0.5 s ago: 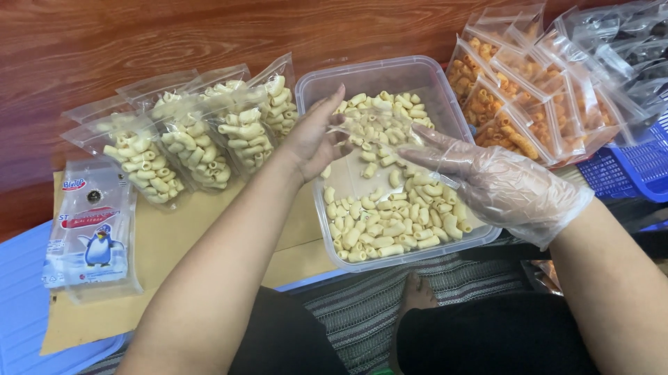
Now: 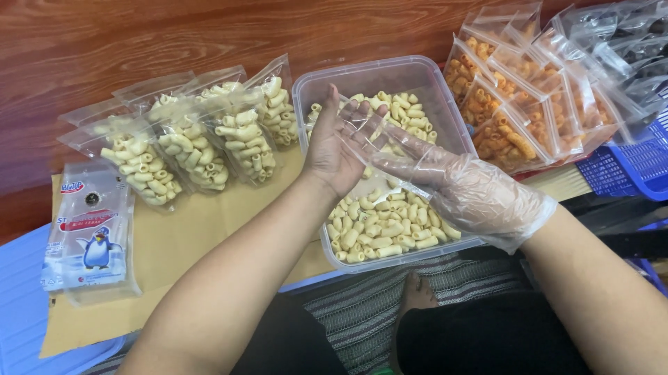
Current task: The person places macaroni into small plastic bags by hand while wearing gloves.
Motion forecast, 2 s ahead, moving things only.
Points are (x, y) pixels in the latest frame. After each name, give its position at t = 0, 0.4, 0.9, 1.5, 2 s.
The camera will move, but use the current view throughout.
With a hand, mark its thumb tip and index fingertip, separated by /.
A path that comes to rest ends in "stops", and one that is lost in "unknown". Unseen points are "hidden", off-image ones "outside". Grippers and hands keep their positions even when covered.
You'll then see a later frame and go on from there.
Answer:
empty clear plastic zip bag: (384, 143) (378, 141) (367, 127) (350, 173) (340, 161)
left hand: (328, 91)/(352, 105) (317, 88)/(342, 95) (308, 78)/(297, 70) (391, 223)/(397, 140) (371, 191)/(354, 124)
right hand: (434, 188)/(375, 163) (420, 189)/(368, 164) (413, 182)/(373, 157) (403, 200)/(363, 184) (391, 159)/(381, 144)

